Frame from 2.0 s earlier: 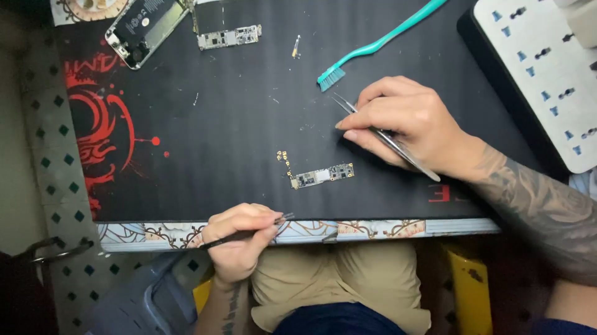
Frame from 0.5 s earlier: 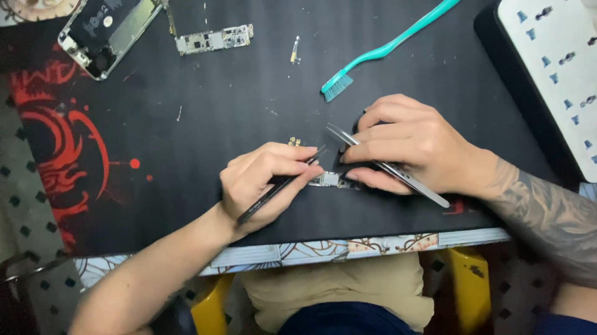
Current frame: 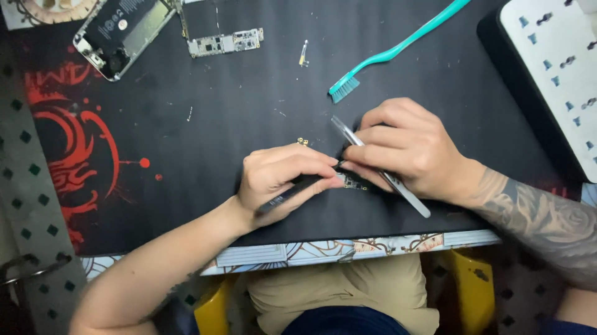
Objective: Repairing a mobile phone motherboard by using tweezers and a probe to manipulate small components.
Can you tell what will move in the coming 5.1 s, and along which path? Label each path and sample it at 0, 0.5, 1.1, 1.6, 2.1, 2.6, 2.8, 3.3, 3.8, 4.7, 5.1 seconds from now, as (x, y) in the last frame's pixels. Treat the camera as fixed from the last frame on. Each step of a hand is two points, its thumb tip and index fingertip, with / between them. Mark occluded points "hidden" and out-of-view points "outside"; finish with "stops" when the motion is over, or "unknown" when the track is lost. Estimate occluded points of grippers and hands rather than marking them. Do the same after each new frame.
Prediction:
silver tweezers with holes: (382, 169) (389, 154) (393, 166) (390, 177) (405, 160) (413, 151) (396, 139) (413, 152) (419, 164) (415, 167) (415, 167)
black tweezers: (293, 192) (306, 181) (310, 190) (308, 200) (307, 197) (300, 185) (305, 181) (307, 185) (306, 192) (295, 196) (294, 195)
left hand: (340, 182)/(333, 178) (334, 173)/(316, 173) (342, 181)/(338, 172) (342, 186)/(339, 178) (338, 183)/(334, 182) (330, 172)/(328, 172) (334, 169)/(329, 167) (334, 171)/(330, 171) (338, 179)/(331, 179) (321, 176)/(324, 178) (320, 175)/(322, 179)
right hand: (344, 159)/(352, 155) (352, 181)/(351, 143) (356, 166)/(356, 156) (354, 168)/(360, 165) (364, 160)/(366, 152) (369, 143)/(373, 145) (377, 140)/(357, 122) (374, 140)/(373, 126) (375, 142)/(389, 150) (364, 170)/(388, 175) (364, 171)/(382, 174)

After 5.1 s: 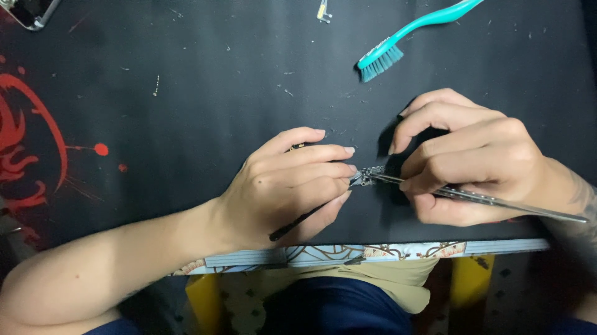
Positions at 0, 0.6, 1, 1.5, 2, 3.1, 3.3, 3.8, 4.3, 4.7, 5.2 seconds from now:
silver tweezers with holes: (474, 197) (485, 187) (481, 184) (474, 172) (473, 185) (475, 191) (476, 192) (477, 191) (478, 199) (481, 195) (469, 194)
right hand: (400, 192)/(421, 196) (407, 174)/(418, 181) (391, 163)/(397, 179) (385, 160)/(393, 152) (392, 187)/(403, 193) (388, 187)/(404, 192) (390, 188)/(402, 192) (389, 187)/(401, 190) (387, 196)/(397, 196) (387, 193)/(405, 194) (376, 185)/(410, 194)

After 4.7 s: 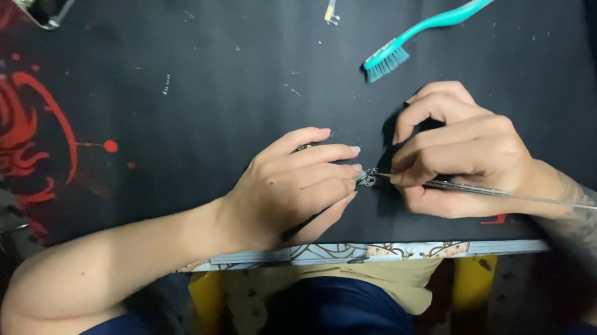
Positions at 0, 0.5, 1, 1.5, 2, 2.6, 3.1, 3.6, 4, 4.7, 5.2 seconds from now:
phone motherboard: (363, 178) (363, 178) (363, 178) (363, 178) (363, 178) (368, 184) (374, 189) (374, 190) (376, 189) (380, 195) (381, 191)
silver tweezers with holes: (485, 191) (474, 190) (476, 190) (476, 189) (487, 192) (453, 170) (428, 196) (438, 199) (440, 201) (448, 206) (458, 190)
black tweezers: (311, 221) (310, 221) (309, 221) (309, 222) (309, 223) (310, 259) (307, 234) (304, 225) (307, 223) (310, 220) (308, 212)
left hand: (346, 190)/(347, 194) (344, 190)/(346, 193) (344, 190)/(346, 193) (347, 192)/(349, 192) (350, 184)/(348, 193) (359, 235)/(354, 226) (358, 222)/(353, 212) (355, 209)/(330, 217) (348, 209)/(355, 210) (361, 206)/(364, 196) (355, 198)/(357, 191)
right hand: (393, 189)/(411, 190) (381, 181)/(415, 190) (383, 176)/(414, 192) (382, 179)/(412, 193) (383, 182)/(409, 193) (381, 154)/(394, 140) (367, 207)/(370, 167) (377, 209)/(372, 179) (379, 204)/(372, 181) (375, 191)/(378, 177) (388, 158)/(394, 154)

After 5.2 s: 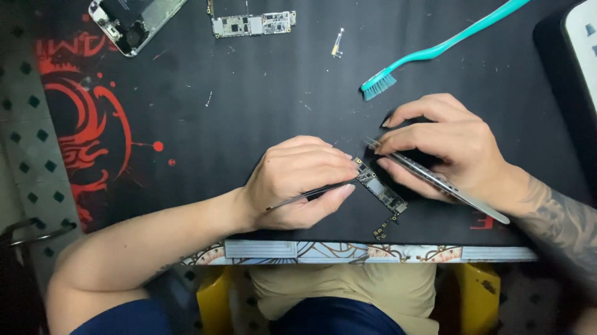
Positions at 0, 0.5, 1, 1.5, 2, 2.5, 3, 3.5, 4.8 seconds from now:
silver tweezers with holes: (436, 181) (442, 181) (460, 183) (461, 190) (457, 192) (456, 193) (456, 189) (457, 191) (458, 187)
right hand: (380, 156)/(384, 152) (381, 159)/(384, 154) (389, 168)/(404, 172) (384, 184)/(409, 189) (384, 189)/(406, 190) (380, 187)/(406, 194) (381, 182)/(414, 189) stops

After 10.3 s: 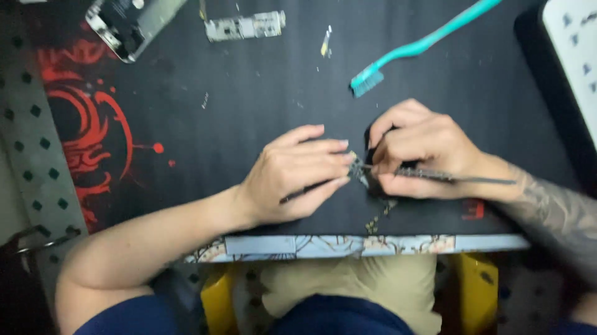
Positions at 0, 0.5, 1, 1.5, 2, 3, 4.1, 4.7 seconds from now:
silver tweezers with holes: (438, 176) (432, 164) (396, 174) (406, 174) (409, 166) (411, 165) (426, 160) (420, 169)
left hand: (343, 177)/(348, 173) (344, 178)/(345, 172) (342, 185)/(338, 178) (345, 186)/(338, 179) (348, 186)/(342, 180) (349, 190)/(344, 183) (349, 185)/(342, 180) (345, 180)/(354, 172)
right hand: (379, 182)/(390, 180) (378, 161)/(372, 158) (366, 184)/(360, 165) (372, 178)/(367, 168) (367, 173)/(379, 156) (367, 163)/(377, 157) (381, 154)/(373, 144) (375, 163)/(375, 153)

